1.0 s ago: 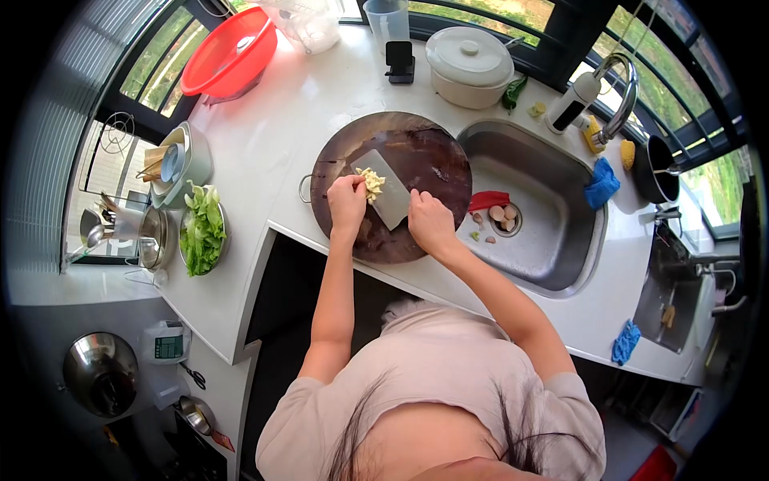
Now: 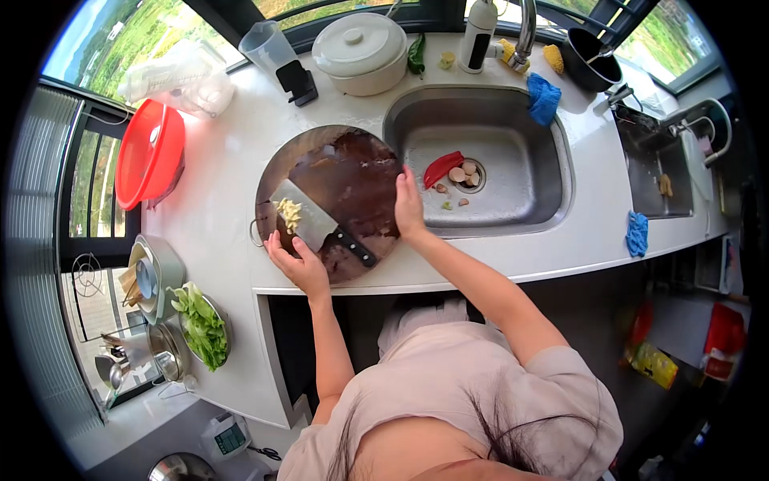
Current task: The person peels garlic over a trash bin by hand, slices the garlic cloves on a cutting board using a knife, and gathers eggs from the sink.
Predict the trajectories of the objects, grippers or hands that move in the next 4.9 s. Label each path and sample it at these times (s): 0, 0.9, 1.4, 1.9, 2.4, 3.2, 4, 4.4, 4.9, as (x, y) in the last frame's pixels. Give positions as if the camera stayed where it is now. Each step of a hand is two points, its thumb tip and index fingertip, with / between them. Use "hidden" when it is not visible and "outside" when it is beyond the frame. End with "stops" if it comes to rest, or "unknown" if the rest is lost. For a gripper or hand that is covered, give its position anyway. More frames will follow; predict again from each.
round wooden cutting board: (329, 204) (296, 200) stops
cleaver with black handle: (312, 221) (274, 216) stops
pile of sliced garlic: (288, 214) (254, 203) stops
red wrapper: (442, 167) (442, 167) (442, 167) (442, 167) (443, 161) (443, 158) (472, 196) (502, 161) (663, 189)
stack of eggshells: (470, 173) (470, 173) (470, 173) (464, 169) (461, 170) (463, 176) (518, 156) (581, 167) (677, 240)
broken eggshell: (457, 174) (457, 174) (457, 174) (457, 174) (454, 175) (438, 175) (470, 218) (507, 183) (660, 210)
yellow-green vegetable scrap: (447, 59) (447, 59) (446, 93) hidden hidden hidden hidden hidden hidden
left hand: (295, 239)/(277, 232) (456, 85)/(448, 68) (454, 91)/(446, 82) (448, 169)/(448, 179) (454, 174)/(440, 165) (438, 176)/(432, 172) (470, 215)/(466, 203) (506, 182)/(503, 180) (660, 214)/(660, 211)
right hand: (401, 177)/(404, 166) (499, 130)/(502, 121) (493, 164)/(492, 152) (466, 179)/(464, 165) (462, 176)/(461, 167) (468, 179)/(463, 166) (518, 163)/(523, 145) (581, 173)/(591, 160) (675, 245)/(687, 240)

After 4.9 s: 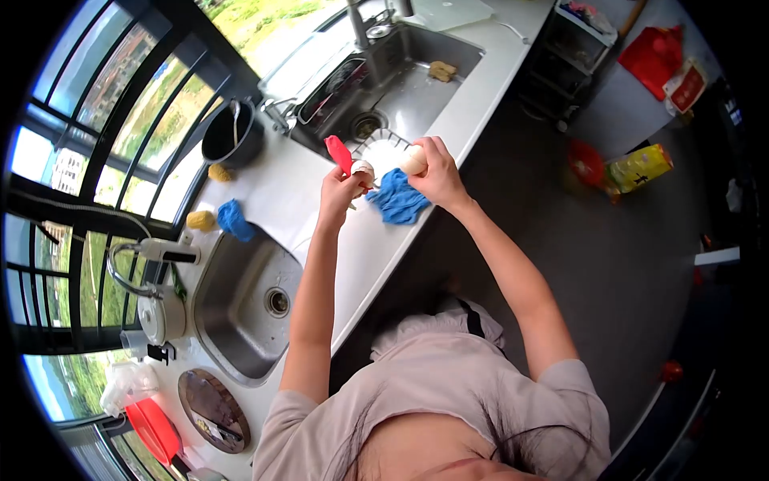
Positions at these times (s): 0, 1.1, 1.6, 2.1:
red wrapper: (340, 154) (627, 98) (622, 121) hidden
stack of eggshells: (413, 160) (639, 122) (627, 134) (627, 131)
broken eggshell: (362, 172) (630, 112) (624, 125) hidden
left hand: (363, 176)/(364, 170) (632, 112)/(629, 112) (626, 121)/(620, 121) (623, 119)/(623, 119)
right hand: (414, 171)/(415, 146) (639, 126)/(645, 118) (627, 136)/(633, 126) (629, 130)/(632, 123)

